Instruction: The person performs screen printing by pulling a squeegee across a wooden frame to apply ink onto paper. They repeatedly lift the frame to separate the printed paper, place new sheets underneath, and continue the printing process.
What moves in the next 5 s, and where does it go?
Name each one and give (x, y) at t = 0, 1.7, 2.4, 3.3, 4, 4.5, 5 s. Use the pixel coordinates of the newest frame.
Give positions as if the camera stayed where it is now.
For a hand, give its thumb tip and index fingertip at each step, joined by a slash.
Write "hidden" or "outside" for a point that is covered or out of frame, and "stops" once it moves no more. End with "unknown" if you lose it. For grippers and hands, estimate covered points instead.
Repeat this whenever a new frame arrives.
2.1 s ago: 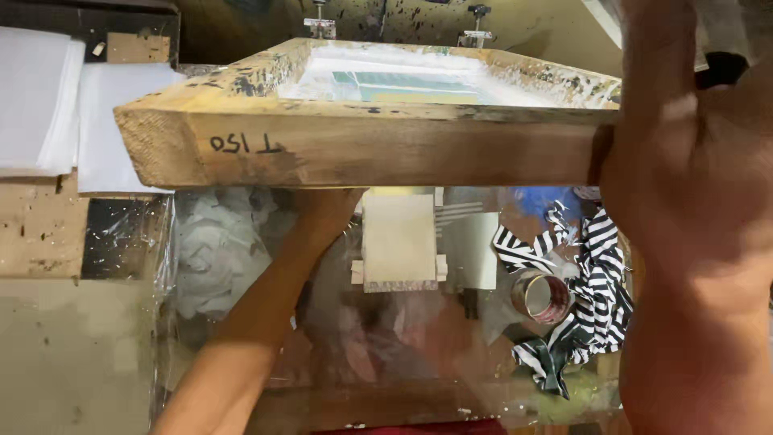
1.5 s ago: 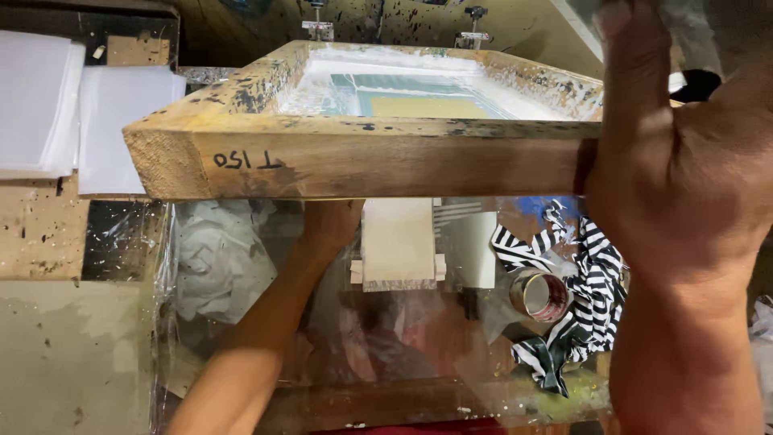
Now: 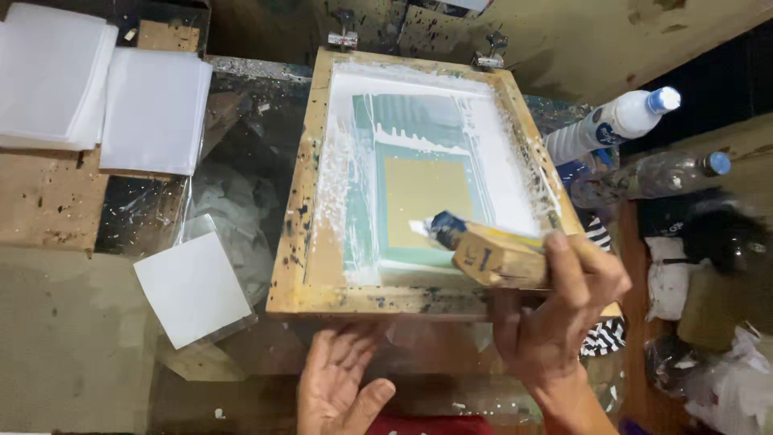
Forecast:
wooden screen printing frame: (423, 193) (445, 134) (444, 142) (451, 145) (453, 142) (448, 144) (450, 147)
wooden squeegee: (501, 254) (687, 46) (686, 61) (679, 69) (683, 81) (677, 93) (677, 101)
left hand: (385, 391)/(353, 325) (395, 211)/(420, 203) (382, 208)/(389, 212) (366, 250)/(377, 237) (395, 255)/(402, 243) (365, 230)/(368, 223) (386, 254)/(386, 247)
right hand: (509, 281)/(561, 245) (630, 95)/outside (631, 115)/outside (628, 125)/outside (626, 120)/outside (626, 112)/outside (635, 120)/(756, 88)

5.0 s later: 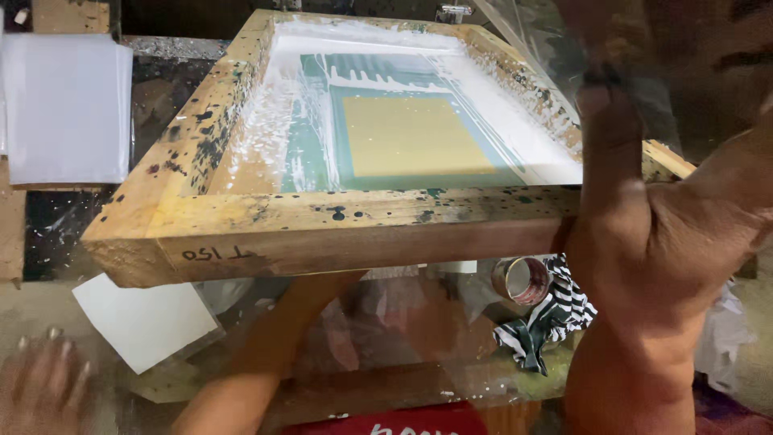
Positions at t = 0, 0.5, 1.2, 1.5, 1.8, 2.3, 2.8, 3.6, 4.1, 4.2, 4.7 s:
wooden screen printing frame: (393, 139) (389, 155) (381, 186) (384, 189) (384, 189) (375, 190) stops
wooden squeegee: (664, 66) (654, 74) (449, 200) (371, 113) (366, 142) (396, 276) (372, 252) (372, 266) (365, 231) (363, 205) (369, 228)
left hand: (358, 244)/(358, 236) (378, 311)/(361, 303) (353, 382)/(330, 361) (357, 375)/(335, 348) (355, 383)/(334, 354) (349, 377)/(326, 382) (348, 375)/(332, 369) (338, 347)/(335, 346) stops
right hand: (612, 93)/(769, 45) (597, 143)/(755, 99) (472, 241)/(473, 183) (397, 145)/(368, 103) (385, 160)/(360, 129) (428, 310)/(393, 260) (398, 256)/(364, 226) (402, 294)/(364, 247) (394, 252)/(362, 216) (391, 233)/(360, 193) (385, 256)/(363, 206)

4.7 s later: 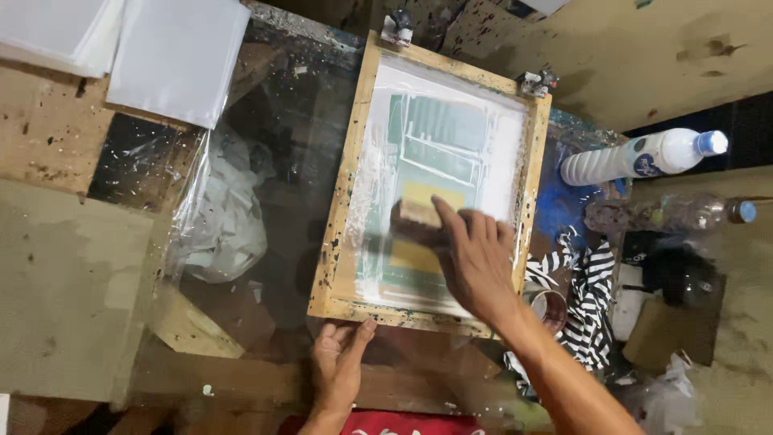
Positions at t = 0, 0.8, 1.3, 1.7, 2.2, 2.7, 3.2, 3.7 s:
wooden screen printing frame: (437, 191) (434, 190) (444, 188) (551, 119) (590, 93) (569, 105) (584, 114) (584, 131)
wooden squeegee: (437, 226) (439, 169) (508, 220) outside outside outside outside outside
clear plastic sheet with white print: hidden hidden hidden (426, 224) (426, 224) (426, 224) (433, 227) (188, 230)
left hand: (371, 331)/(364, 326) (374, 339)/(363, 340) (378, 365)/(346, 347) (422, 200)/(408, 203) (413, 174)/(403, 162) (417, 170)/(407, 141) (414, 182)/(409, 165) (101, 220)/(88, 193)
right hand: (443, 256)/(440, 205) (448, 202)/(440, 154) (496, 253)/(531, 193) (745, 113)/outside outside (744, 62)/outside (728, 69)/outside (716, 82)/outside

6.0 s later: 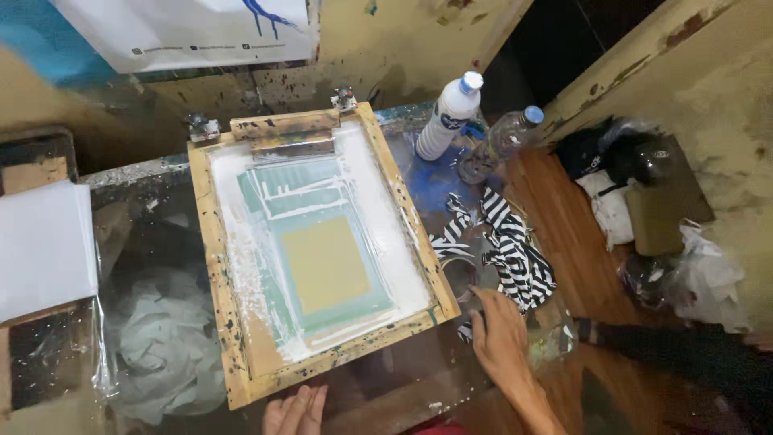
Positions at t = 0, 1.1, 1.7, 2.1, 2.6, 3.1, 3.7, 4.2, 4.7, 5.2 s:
small stack of translucent plastic sheets: hidden hidden (43, 246) (43, 246) (43, 246) (45, 245) (49, 243) (155, 395) (241, 414) (216, 416)
left hand: (307, 402)/(292, 403) (34, 421)/(24, 407) (35, 326)/(4, 314) (40, 324)/(11, 311) (44, 322)/(12, 310) (38, 325)/(2, 312) (28, 329)/outside (142, 423)/(171, 416) (214, 434)/(210, 422) outside
right hand: (476, 320)/(474, 295) (200, 369)/(196, 328) (86, 327)/(114, 281) (84, 333)/(110, 284) (71, 340)/(100, 287) (42, 320)/(75, 282) (67, 282)/(75, 276) outside unknown

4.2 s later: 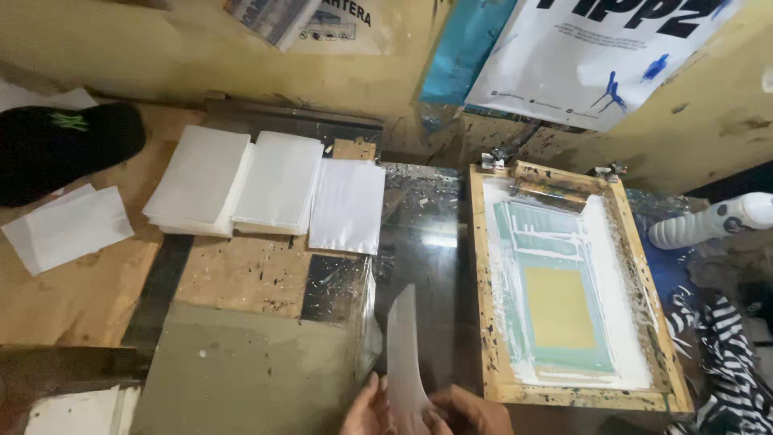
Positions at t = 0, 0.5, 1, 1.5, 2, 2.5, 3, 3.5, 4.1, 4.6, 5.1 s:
wooden screen printing frame: (562, 288) (562, 288) (562, 288) (562, 288) (562, 288) (562, 288) (562, 288) (562, 288) (580, 280) (628, 245) (635, 237)
small stack of translucent plastic sheets: (406, 362) (423, 410) (420, 403) (427, 397) (444, 408) (429, 387) (413, 415) outside outside (525, 320) (526, 310)
left hand: (377, 380)/(393, 385) (405, 418)/(396, 405) (399, 427)/(373, 404) (411, 426)/(402, 404) outside/(429, 424) (404, 416)/(398, 407) outside outside outside (503, 353)/(499, 357) (505, 328)/(502, 327)

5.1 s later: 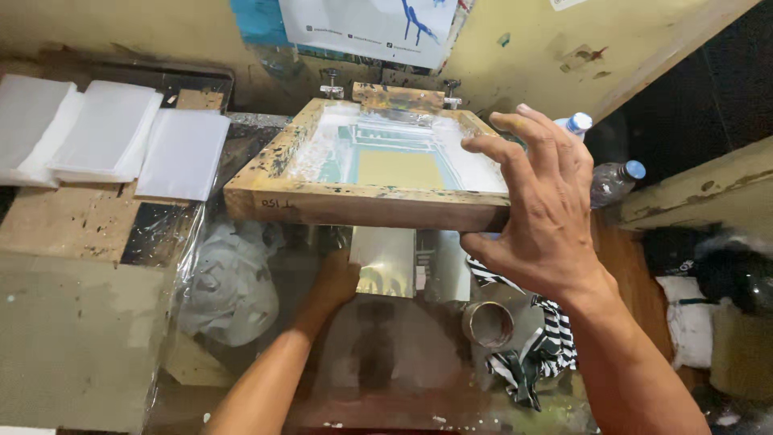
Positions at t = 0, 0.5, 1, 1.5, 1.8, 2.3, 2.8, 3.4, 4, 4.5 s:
left hand: (355, 275)/(357, 275) (357, 275)/(357, 277) (356, 275)/(357, 264) (359, 269)/(355, 257) (366, 266)/(357, 245) (376, 263)/(351, 233) (370, 257)/(355, 252) (371, 315)/(350, 252) (367, 306)/(352, 253) (362, 282)/(345, 251)

